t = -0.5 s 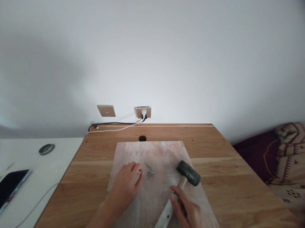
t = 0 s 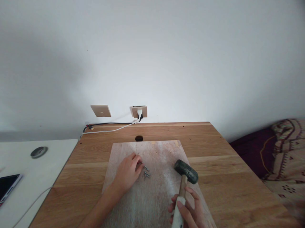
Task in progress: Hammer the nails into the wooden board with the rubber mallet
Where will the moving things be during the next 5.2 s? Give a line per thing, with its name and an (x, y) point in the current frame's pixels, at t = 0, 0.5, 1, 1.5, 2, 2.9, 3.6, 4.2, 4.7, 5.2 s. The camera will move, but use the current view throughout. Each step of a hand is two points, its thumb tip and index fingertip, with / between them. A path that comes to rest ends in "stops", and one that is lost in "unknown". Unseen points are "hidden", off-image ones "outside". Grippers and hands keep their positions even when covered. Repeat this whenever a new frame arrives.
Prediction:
rubber mallet with wooden handle: (184, 187) (192, 184) (191, 182) (191, 182) (190, 175) (184, 167) (184, 166) (182, 168) stops
small metal nail: hidden (143, 164) (167, 149) (170, 151) (171, 150) (170, 150) (171, 150) (170, 150) (170, 150) hidden
left hand: (140, 164)/(141, 166) (143, 164)/(144, 167) (167, 150)/(169, 151) (171, 152)/(171, 151) (168, 153)/(173, 149) (170, 153)/(173, 146) (170, 153)/(173, 147) (168, 154)/(174, 145) (164, 152)/(170, 145) (159, 189)/(154, 191)

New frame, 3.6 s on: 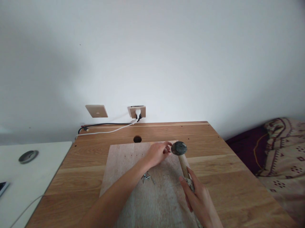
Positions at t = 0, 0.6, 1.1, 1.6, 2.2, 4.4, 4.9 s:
small metal nail: hidden hidden hidden hidden hidden (157, 162) (155, 152)
left hand: (170, 154)/(173, 147) (167, 155)/(173, 146) (163, 153)/(169, 146) (159, 192)/(154, 195) (162, 152)/(165, 153) (155, 164)/(158, 167) (153, 154)/(157, 154)

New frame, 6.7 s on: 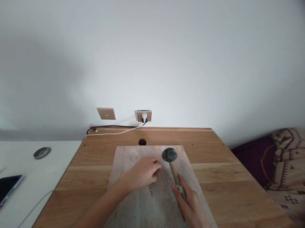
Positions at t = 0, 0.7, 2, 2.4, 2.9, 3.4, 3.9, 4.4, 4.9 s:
rubber mallet with wooden handle: (175, 174) (173, 173) (165, 172) (167, 173) (170, 173) stops
left hand: (154, 172)/(157, 174) (153, 158)/(155, 159) (149, 159)/(156, 149) (146, 170)/(151, 165) (147, 176)/(148, 178) (141, 162)/(148, 159) (130, 158)/(133, 157) (144, 172)/(146, 177) (144, 155)/(148, 156)
right hand: (173, 182)/(173, 176) (172, 182)/(171, 175) (164, 181)/(164, 172) (166, 181)/(166, 173) (168, 182)/(169, 174) (170, 182)/(170, 175) (170, 182)/(171, 175) stops

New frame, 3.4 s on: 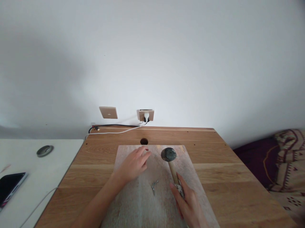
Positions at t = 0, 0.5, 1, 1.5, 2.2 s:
left hand: (143, 161)/(150, 158) (132, 157)/(135, 156) (146, 172)/(147, 176) (146, 155)/(150, 156) (149, 156)/(152, 158)

